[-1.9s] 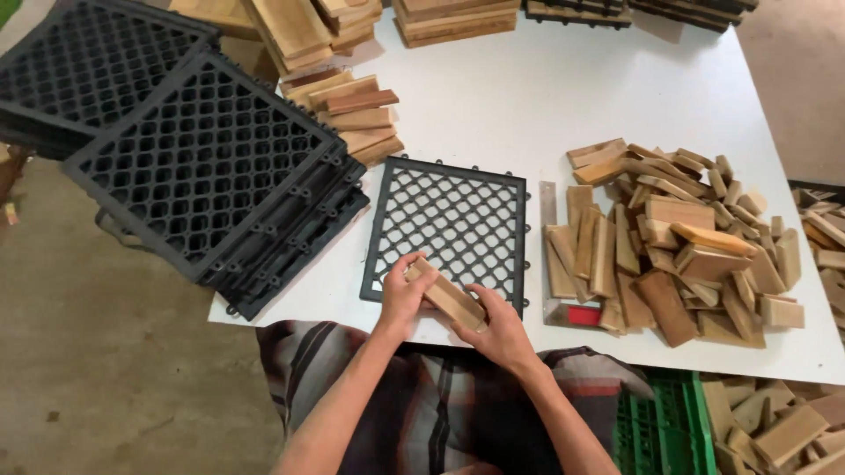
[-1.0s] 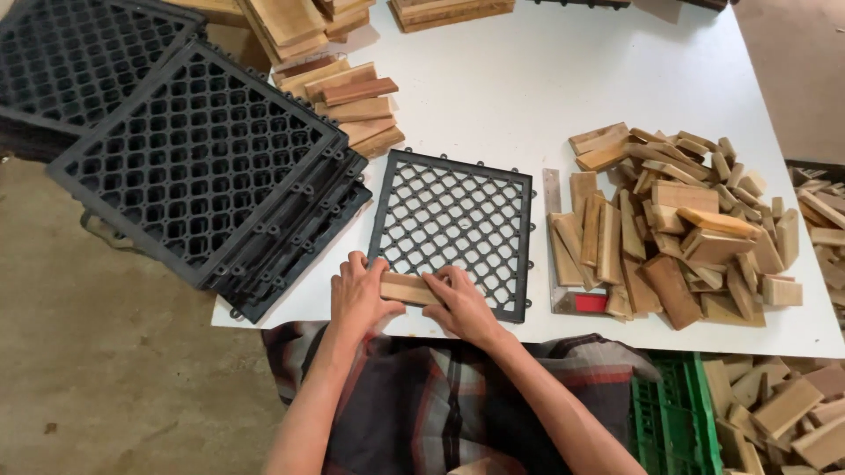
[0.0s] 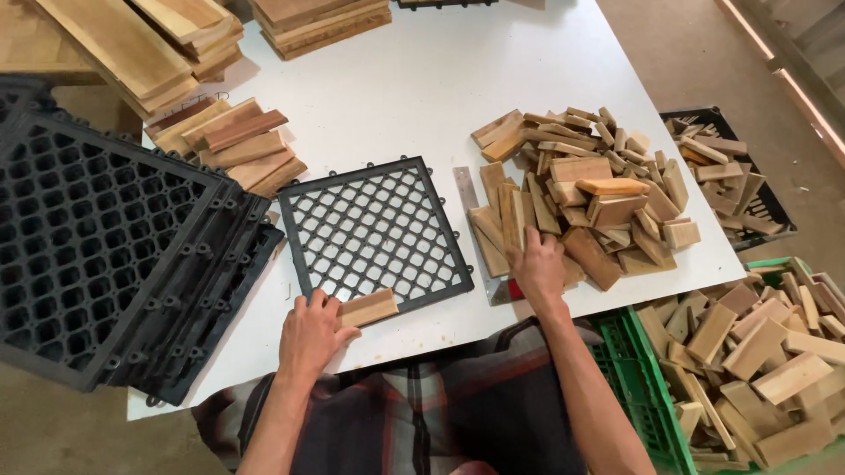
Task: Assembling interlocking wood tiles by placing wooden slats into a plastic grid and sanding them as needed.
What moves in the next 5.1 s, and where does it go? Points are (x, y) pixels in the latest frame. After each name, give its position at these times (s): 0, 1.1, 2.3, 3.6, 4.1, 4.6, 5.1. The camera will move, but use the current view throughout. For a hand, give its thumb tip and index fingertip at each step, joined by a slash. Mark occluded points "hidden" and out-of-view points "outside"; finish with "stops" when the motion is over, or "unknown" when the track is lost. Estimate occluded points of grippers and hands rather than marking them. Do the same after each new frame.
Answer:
light brown wooden slat: (524, 219) (515, 225) (516, 233) (359, 283) (343, 290) (363, 290) (344, 300)
left hand: (357, 332)/(336, 309) (432, 307)/(418, 287) (500, 248)/(505, 266) (318, 290)/(319, 282) (314, 311)/(303, 290) (359, 291)/(356, 282) (522, 223)/(499, 224)
right hand: (510, 254)/(529, 231) (513, 259)/(527, 236) (528, 252)/(515, 251) (399, 278)/(398, 261) (379, 283)/(380, 262) (507, 240)/(527, 222) (509, 253)/(516, 231)

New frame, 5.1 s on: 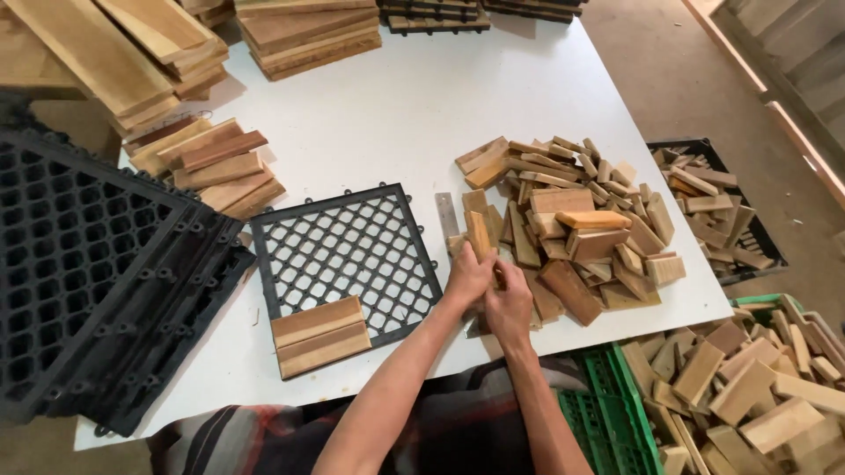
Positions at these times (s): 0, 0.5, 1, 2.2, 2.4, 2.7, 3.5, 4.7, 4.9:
yellow-orange wooden slat: (481, 240) (401, 303) (309, 307) (317, 304) (321, 281) (311, 288) (306, 295) (305, 287) (305, 287)
left hand: (500, 250)/(479, 249) (361, 270)/(368, 276) (299, 338)/(291, 329) (300, 295)/(302, 318) (270, 302)/(275, 293) (274, 305)/(264, 293) (268, 312)/(263, 301) (477, 283)/(493, 255) (472, 275)/(485, 258)
right hand: (485, 281)/(493, 258) (413, 336)/(413, 288) (332, 297)/(343, 261) (339, 282)/(333, 279) (346, 271)/(357, 248) (328, 292)/(346, 254) (319, 304)/(336, 268) (480, 288)/(489, 264) (479, 289)/(490, 262)

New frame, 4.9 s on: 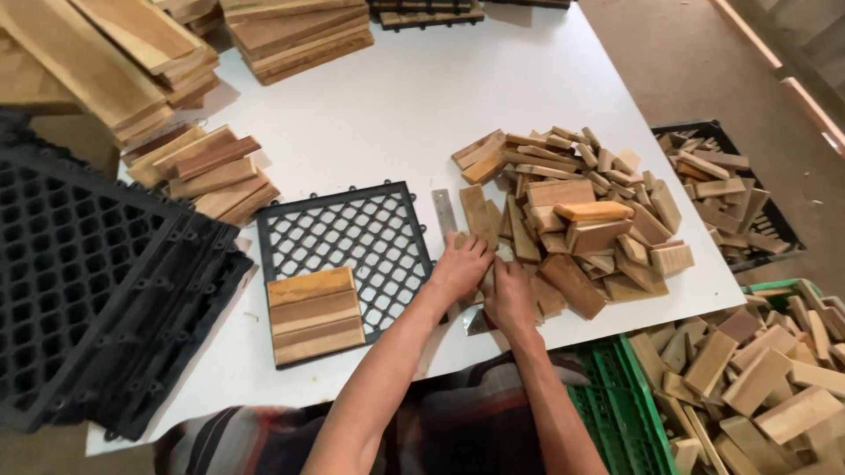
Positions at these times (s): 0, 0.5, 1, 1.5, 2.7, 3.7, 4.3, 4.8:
pale grained wooden slat: (481, 268) (427, 298) (369, 317) (329, 295) (303, 259) (301, 269) stops
left hand: (477, 271)/(490, 253) (429, 277)/(405, 297) (360, 301)/(369, 316) (311, 280)/(341, 295) (252, 293)/(244, 280) (285, 290)/(270, 271) (359, 294)/(342, 263) (544, 248)/(562, 213)
right hand: (484, 285)/(494, 257) (432, 277)/(444, 255) (369, 287)/(390, 265) (324, 368)/(321, 342) (290, 248)/(302, 249) (297, 286)/(315, 253) (527, 227)/(553, 201) (560, 231)/(612, 213)

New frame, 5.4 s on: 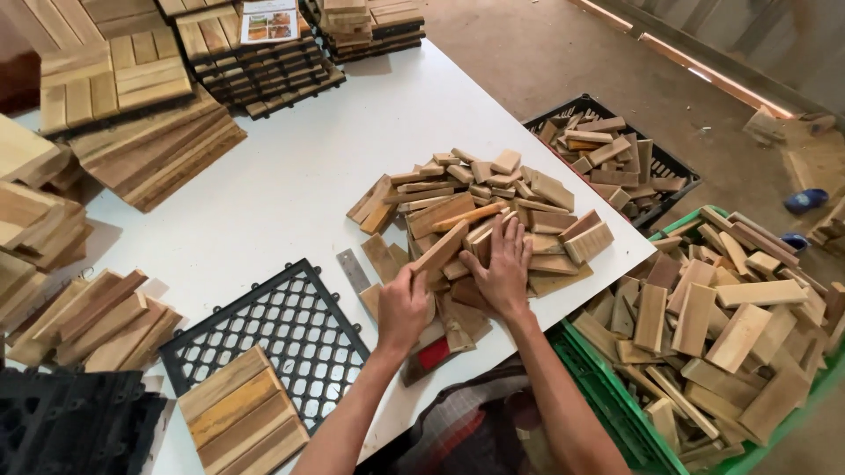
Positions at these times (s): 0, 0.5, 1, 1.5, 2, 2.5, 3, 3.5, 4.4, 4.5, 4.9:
tan wooden slat: (440, 249) (442, 293) (425, 342) (312, 403) outside (305, 437) (202, 361) (197, 377) (226, 354) stops
left hand: (425, 272)/(429, 271) (438, 331)/(439, 304) (407, 332)/(391, 313) (285, 351)/(283, 328) (191, 438)/(217, 439) (127, 463)/outside (185, 411)/(160, 388) (212, 385)/(187, 370) (206, 388)/(189, 368) (208, 387)/(192, 370) (217, 381)/(197, 372)
right hand: (456, 254)/(497, 215) (463, 257)/(446, 273) (435, 305)/(416, 315) (378, 432)/(406, 453) outside (312, 466)/(321, 423) (211, 369)/(202, 344) (212, 360)/(198, 351) (231, 382)/(263, 329) (236, 378)/(259, 329) (239, 389)/(261, 330)

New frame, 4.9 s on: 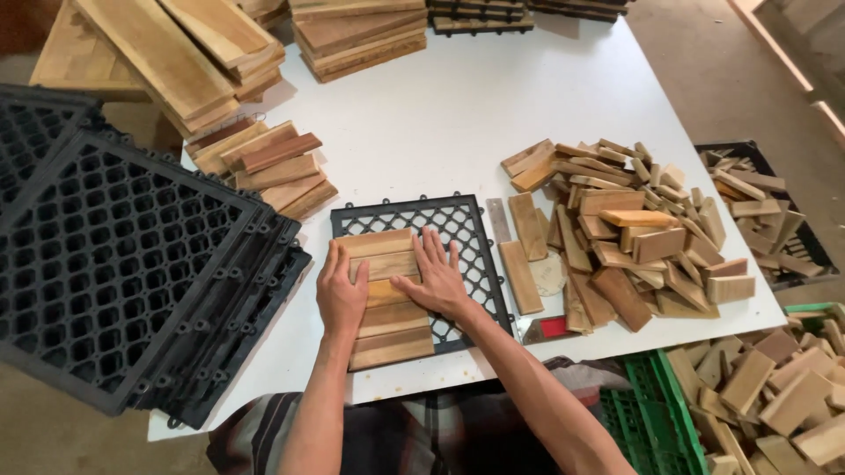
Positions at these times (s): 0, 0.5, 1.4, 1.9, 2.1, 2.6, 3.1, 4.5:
pale cream wooden slat: (659, 244) (659, 244) (682, 242) (671, 247) (667, 247) (656, 270) (604, 376) (432, 410)
left hand: (365, 262)/(345, 246) (399, 291)/(380, 265) (567, 336)/(557, 313) (679, 267)/(663, 246) (654, 273)/(658, 246) (662, 271)/(654, 282) (591, 361)/(602, 368) (407, 421)/(417, 413)
right hand: (388, 278)/(412, 235) (521, 310)/(531, 272) (657, 245)/(663, 238) (655, 269)/(690, 250) (643, 284)/(680, 261) (704, 286)/(720, 271) (714, 303)/(698, 281) (425, 443)/(418, 451)

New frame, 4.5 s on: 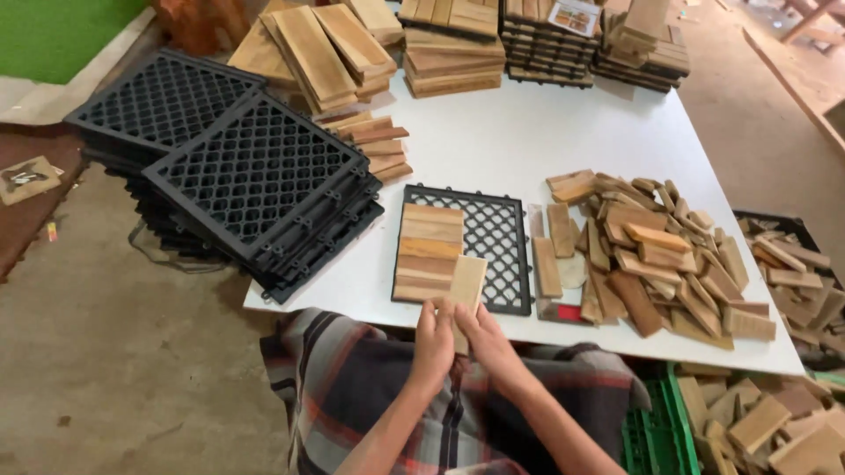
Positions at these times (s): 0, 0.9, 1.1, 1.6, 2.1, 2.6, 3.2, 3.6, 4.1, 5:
pale cream wooden slat: (465, 298) (432, 190) (430, 189) (435, 195) stops
dark brown wooden slat: (635, 302) (635, 302) (635, 302) (635, 302) (635, 302) (635, 302) (635, 302) (630, 295) (626, 297) (500, 265)
left hand: (445, 302)/(451, 307) (414, 189)/(414, 178) (408, 188)/(410, 177) (414, 193)/(410, 185) (437, 204)/(416, 188) (475, 267)/(459, 238) (467, 308)/(463, 282) (464, 309)/(464, 277) (465, 308)/(462, 279) (514, 271)/(490, 258)
right hand: (458, 306)/(450, 318) (431, 183)/(434, 182) (442, 190)/(446, 180) (458, 201)/(463, 194) (448, 207)/(463, 194) (465, 280)/(474, 256) (602, 299)/(610, 292) (623, 299)/(649, 292) (617, 300)/(644, 295) (510, 275)/(496, 270)

